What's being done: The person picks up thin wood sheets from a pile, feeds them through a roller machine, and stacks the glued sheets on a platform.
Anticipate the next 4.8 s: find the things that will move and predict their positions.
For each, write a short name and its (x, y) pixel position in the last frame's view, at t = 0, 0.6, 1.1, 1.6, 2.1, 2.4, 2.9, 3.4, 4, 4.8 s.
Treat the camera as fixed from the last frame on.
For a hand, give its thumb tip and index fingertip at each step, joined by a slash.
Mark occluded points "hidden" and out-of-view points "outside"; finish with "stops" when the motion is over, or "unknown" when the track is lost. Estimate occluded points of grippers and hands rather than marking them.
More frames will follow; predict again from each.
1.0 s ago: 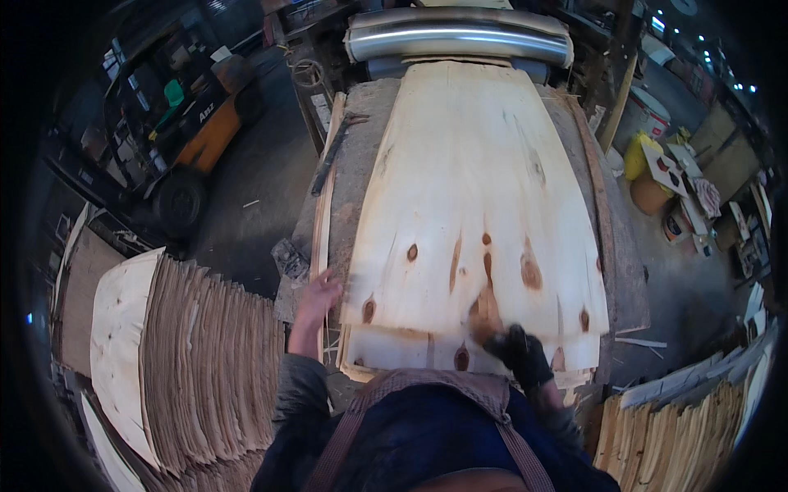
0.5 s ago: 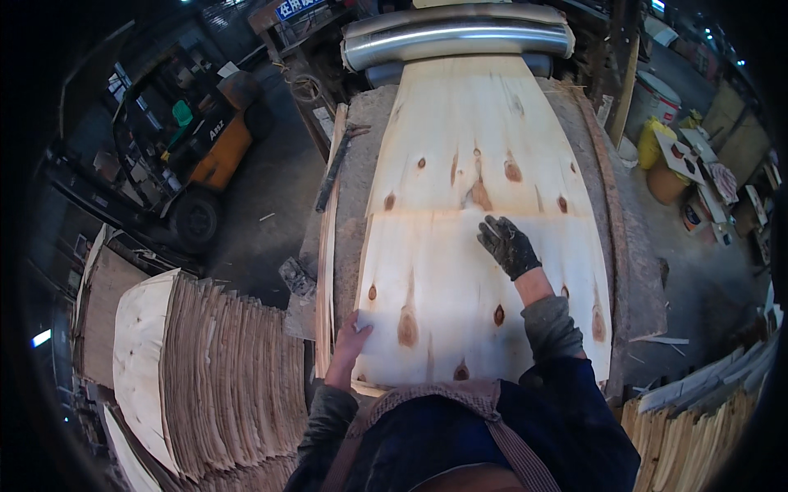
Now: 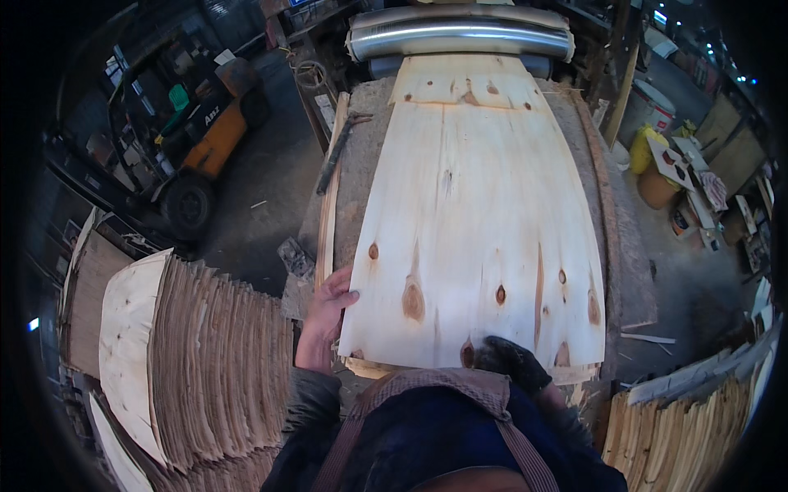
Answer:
pale veneer sheet with large knots: (474, 215) (478, 172) (480, 113) (473, 68) (473, 68) hidden hidden hidden hidden hidden
tan veneer sheet with small knots: hidden (448, 343) (448, 343) (467, 225) (469, 195) (480, 141) (464, 83) (464, 83) hidden hidden
pale veneer sheet with brown streaks: hidden hidden hidden hidden (434, 356) (434, 356) (434, 356) (469, 217) (479, 153) (471, 88)
plain tan veneer sheet: hidden hidden hidden hidden hidden hidden hidden hidden (463, 313) (470, 234)
left hand: (358, 298)/(358, 269) (354, 292)/(344, 271) (368, 309)/(356, 299) (339, 286)/(336, 274) (336, 272)/(334, 257) (378, 307)/(362, 287) (364, 306)/(361, 293) (351, 290)/(355, 267) (371, 309)/(358, 291) (345, 296)/(343, 279)
right hand: (504, 346)/(488, 342) (513, 323)/(509, 327) (507, 221)/(499, 214) (506, 354)/(489, 351) (520, 356)/(510, 357) (525, 272)/(511, 269) (492, 261)/(482, 259) (514, 376)/(502, 373) (508, 277)/(505, 266) (501, 355)/(488, 348)

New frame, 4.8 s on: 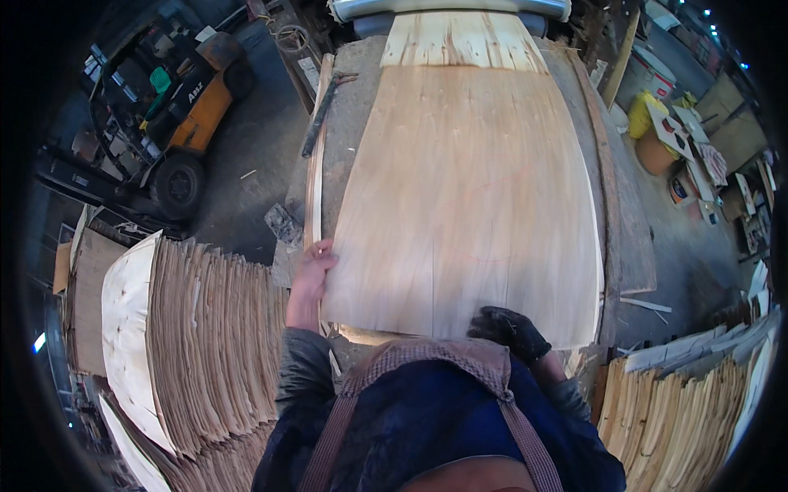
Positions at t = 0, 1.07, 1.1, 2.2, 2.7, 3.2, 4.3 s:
plain tan veneer sheet: (462, 191) (474, 85) (470, 80) (447, 11) hidden hidden hidden
whitish veneer sheet with two dark marks: hidden (460, 239) (460, 239) (462, 152) (474, 80) (469, 34) hidden
cream veneer sheet with two dark marks: hidden hidden hidden (430, 328) (430, 328) (470, 183) (473, 112)
left hand: (335, 260)/(332, 242) (367, 279)/(346, 263) (367, 280)/(345, 263) (337, 255)/(333, 227) (369, 280)/(345, 261) (341, 267)/(342, 248) (360, 277)/(347, 263)
right hand: (498, 318)/(484, 310) (503, 161)/(499, 156) (502, 157)/(497, 153) (505, 326)/(495, 315) (494, 174)/(489, 166) (493, 310)/(479, 302) (502, 230)/(501, 218)

